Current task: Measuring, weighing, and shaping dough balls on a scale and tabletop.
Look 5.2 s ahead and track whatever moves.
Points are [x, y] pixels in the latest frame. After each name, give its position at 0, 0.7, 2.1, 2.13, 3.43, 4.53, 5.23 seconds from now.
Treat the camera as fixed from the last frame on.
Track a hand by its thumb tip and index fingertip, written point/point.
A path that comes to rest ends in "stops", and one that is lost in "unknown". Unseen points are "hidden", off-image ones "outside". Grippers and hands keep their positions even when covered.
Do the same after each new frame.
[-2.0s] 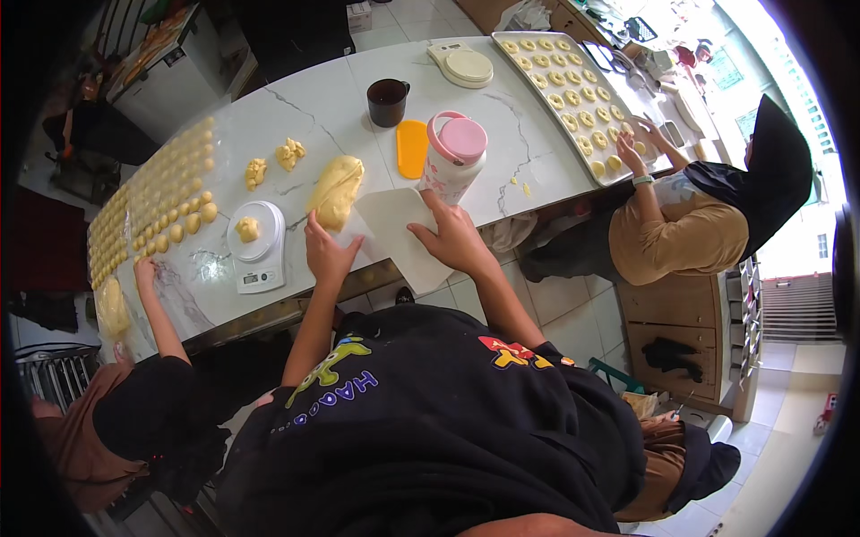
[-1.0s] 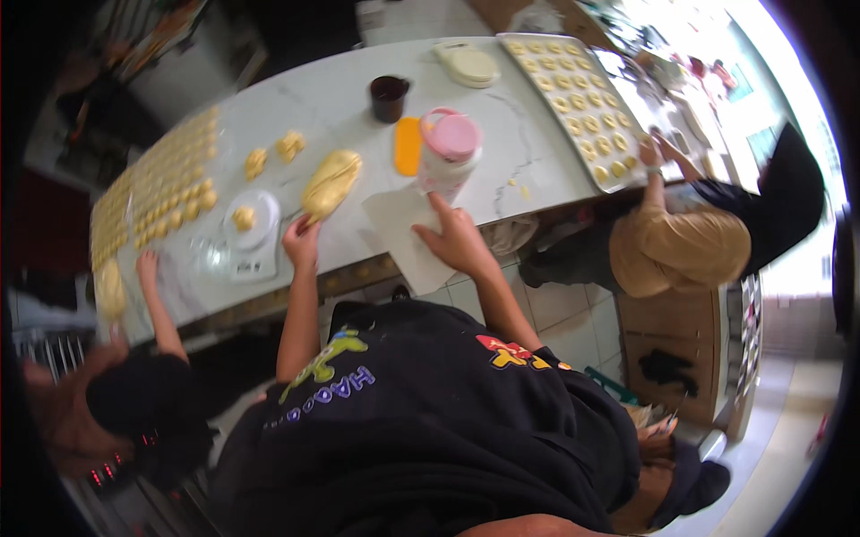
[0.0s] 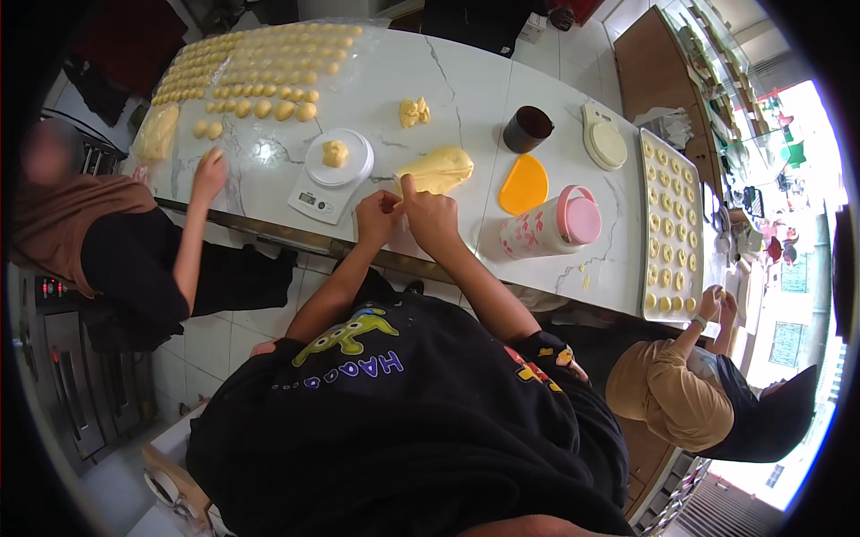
white plastic dough scraper: [403, 226] [441, 205] [399, 201] [398, 201] [444, 199] [425, 195] [440, 203]
large yellow dough lump: [437, 170] [429, 171] [437, 168] [436, 168] [415, 176] [416, 167] [416, 167]
left hand: [405, 200]/[398, 198] [321, 131]/[319, 122] [407, 198]/[408, 192] [406, 197]/[407, 191] [418, 203]/[419, 168] [346, 153]/[342, 144] [307, 123]/[303, 112]
right hand: [410, 198]/[414, 181] [454, 191]/[472, 170] [410, 184]/[424, 166] [409, 181]/[423, 163] [461, 190]/[479, 182] [431, 182]/[449, 160] [451, 192]/[473, 181]

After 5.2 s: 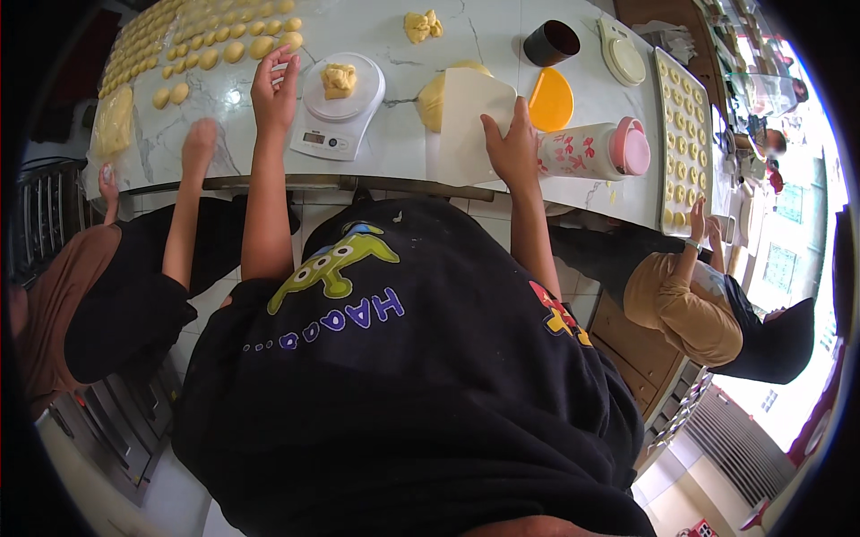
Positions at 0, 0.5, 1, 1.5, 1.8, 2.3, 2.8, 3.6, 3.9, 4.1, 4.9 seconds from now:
white plastic dough scraper: [472, 125] [462, 120] [450, 113] [354, 83] [342, 70] [354, 88] [508, 78] [505, 85] [522, 94] [513, 98] [425, 125]
large yellow dough lump: [443, 98] [443, 98] [443, 98] [443, 98] [443, 98] [443, 98] [458, 93] stops
small yellow dough portion: [339, 81] [341, 80] [339, 76] [334, 78] [332, 79] [335, 85] [338, 77] [343, 72] [332, 36] [360, 29] [367, 25]
left hand: [299, 54]/[290, 43] [340, 70]/[328, 48] [344, 81]/[335, 71] [330, 74]/[326, 66] [331, 72]/[328, 63] [335, 65]/[325, 51] [436, 103]/[429, 86] [352, 83]/[357, 60] [344, 38]/[346, 19] [378, 25]/[372, 3] [420, 114]/[419, 102]
right hand: [484, 113]/[506, 101] [472, 107]/[496, 91] [463, 97]/[486, 76] [366, 76]/[384, 54] [348, 75]/[362, 54] [363, 77]/[379, 49] [525, 68]/[548, 60] [522, 76]/[543, 63] [535, 87]/[555, 78] [534, 94]/[554, 85] [434, 115]/[449, 90]

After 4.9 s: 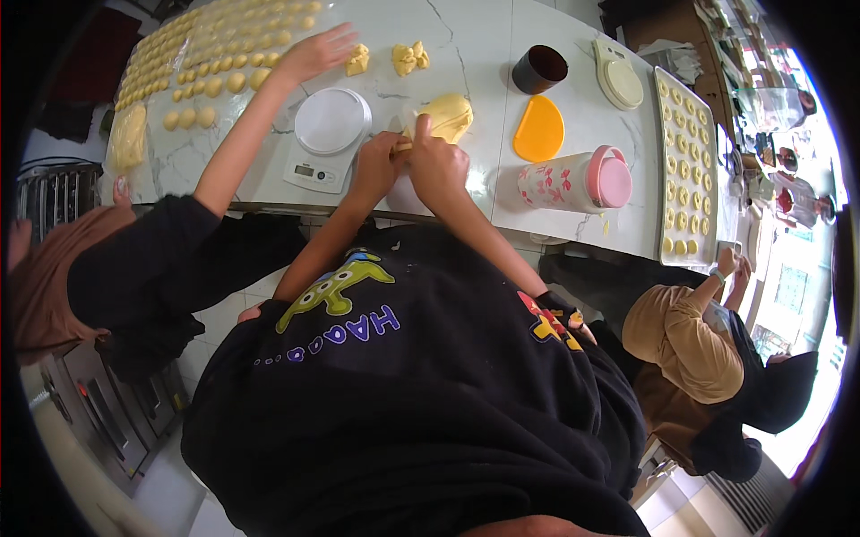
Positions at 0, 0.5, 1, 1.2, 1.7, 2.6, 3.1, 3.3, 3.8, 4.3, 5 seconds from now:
white plastic dough scraper: [407, 158] [413, 152] [411, 160] [411, 158] [468, 141] [421, 160] [442, 148] [451, 148] [467, 143] [429, 151] [418, 168]
large yellow dough lump: [442, 119] [437, 119] [443, 114] [443, 114] [430, 129] [442, 143] [442, 143] [442, 143] [431, 128] [445, 116] [427, 127]
small yellow dough portion: hidden [395, 139] [326, 96] [324, 121] stops
left hand: [407, 145]/[406, 133] [401, 138]/[400, 127] [335, 94]/[323, 78] [334, 114]/[328, 100] [435, 161]/[407, 119] [390, 152]/[380, 141] [327, 114]/[321, 104] [347, 105]/[326, 86] [431, 146]/[406, 113] [403, 147]/[400, 140] [372, 129]/[371, 118]
right hand: [417, 147]/[430, 122] [413, 138]/[429, 112] [419, 149]/[436, 122] [420, 145]/[441, 117] [478, 131]/[502, 115] [422, 147]/[421, 119] [450, 137]/[466, 107] [464, 136]/[484, 112] [474, 132]/[495, 113] [436, 142]/[445, 117] [425, 157]/[440, 126]

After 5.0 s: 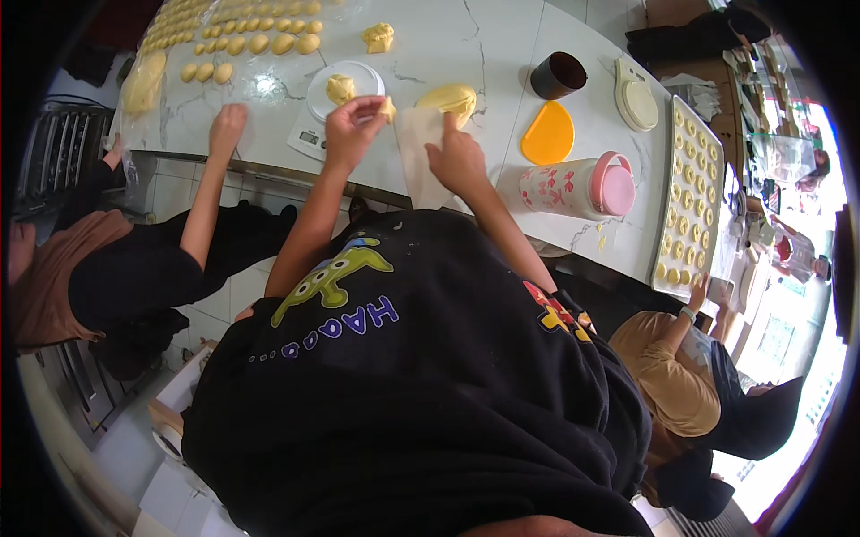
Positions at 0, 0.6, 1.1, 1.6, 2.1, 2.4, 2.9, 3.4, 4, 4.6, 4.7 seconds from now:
white plastic dough scraper: [422, 153] [462, 139] [473, 127] [465, 133] [414, 157] [433, 134] [451, 134] [458, 134] [471, 129] [357, 92] [344, 97]
large yellow dough lump: [446, 105] [446, 105] [433, 111] [431, 112] [447, 105] [430, 102] stops
left hand: [383, 107]/[384, 96] [353, 71]/[340, 60] [439, 139]/[430, 102] [424, 130]/[411, 98] [409, 144]/[408, 133] [374, 100]/[368, 86] [355, 83]/[342, 62] [416, 122]/[415, 92] [362, 86]/[337, 63] [326, 80]/[326, 73] [325, 81]/[327, 75]
right hand: [431, 143]/[452, 115] [474, 127]/[501, 114] [484, 116]/[509, 101] [474, 122]/[495, 98] [415, 133]/[416, 119] [438, 115]/[453, 87] [462, 119]/[486, 99] [467, 122]/[492, 101] [480, 119]/[501, 98] [367, 86]/[391, 63] [351, 90]/[371, 64]

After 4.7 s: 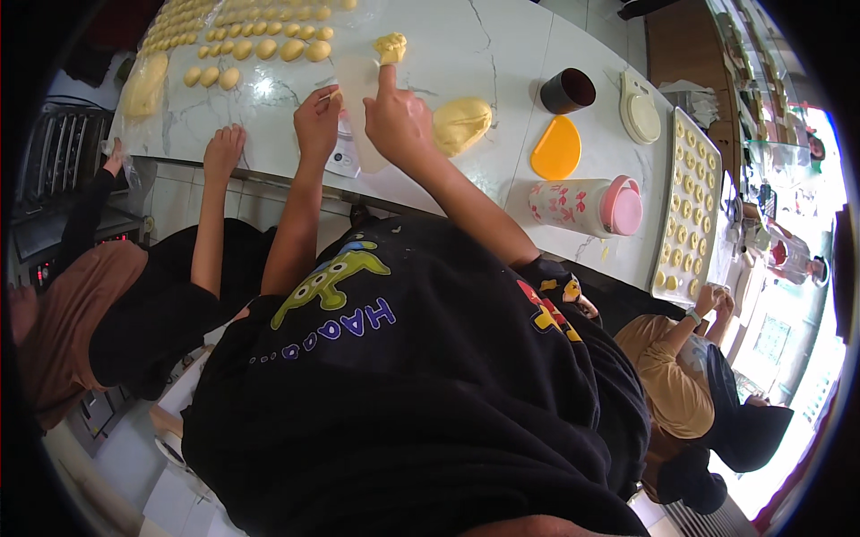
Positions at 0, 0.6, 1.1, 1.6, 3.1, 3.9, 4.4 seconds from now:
white plastic dough scraper: [360, 110] [364, 108] [382, 117] [495, 108] [504, 123] [495, 150] [438, 141]
large yellow dough lump: [460, 125] [460, 125] [460, 125] [460, 125] [460, 125] [481, 123] [467, 120]
small yellow dough portion: [336, 98] [346, 92] [353, 99] [353, 99] [346, 83] [389, 48] [389, 48]
left hand: [337, 91]/[338, 84] [350, 93]/[344, 80] [334, 83]/[332, 71] [431, 138]/[433, 118] [359, 72]/[362, 62] [461, 133]/[431, 79] [441, 143]/[429, 126]
right hand: [367, 103]/[388, 78] [366, 102]/[382, 72] [397, 103]/[418, 78] [512, 102]/[538, 92] [517, 124]/[547, 114] [506, 147]/[529, 132] [449, 143]/[449, 122]

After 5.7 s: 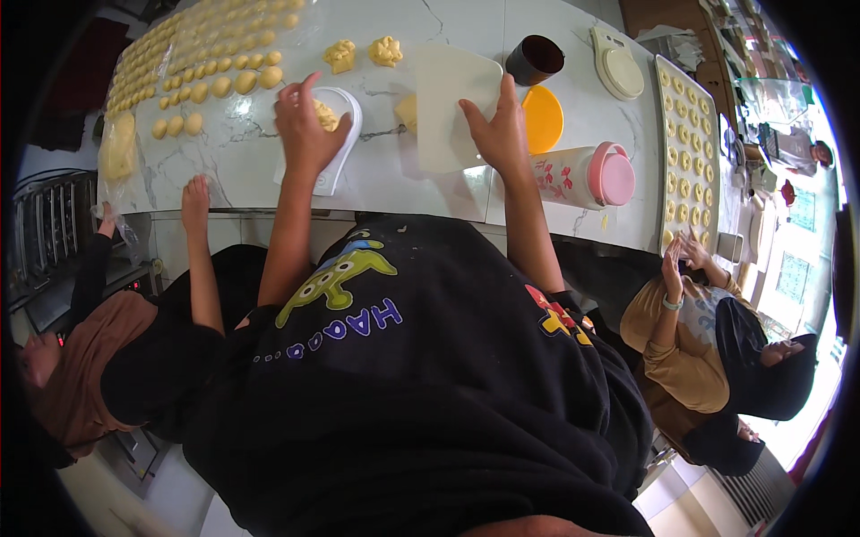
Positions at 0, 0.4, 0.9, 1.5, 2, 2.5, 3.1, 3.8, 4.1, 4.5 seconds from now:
white plastic dough scraper: [453, 109] [442, 128] [401, 153] [431, 147] [419, 151] stops
large yellow dough lump: [410, 111] [411, 120] [419, 111] [406, 137] [412, 132] [419, 126] [417, 130] [417, 130] [417, 130] [425, 120]
left hand: [339, 112]/[325, 78] [399, 122]/[413, 97] [397, 144]/[397, 134] [396, 147]/[384, 128] [397, 139]/[389, 127] [397, 134]/[389, 135] [393, 131]/[387, 131] [321, 222]/[304, 232] [364, 183]/[345, 180] [399, 131]/[390, 126]
right hand: [464, 100]/[488, 80] [448, 112]/[469, 90] [402, 125]/[408, 97] [436, 142]/[451, 119] [427, 144]/[438, 120] [432, 151]/[435, 128] stops

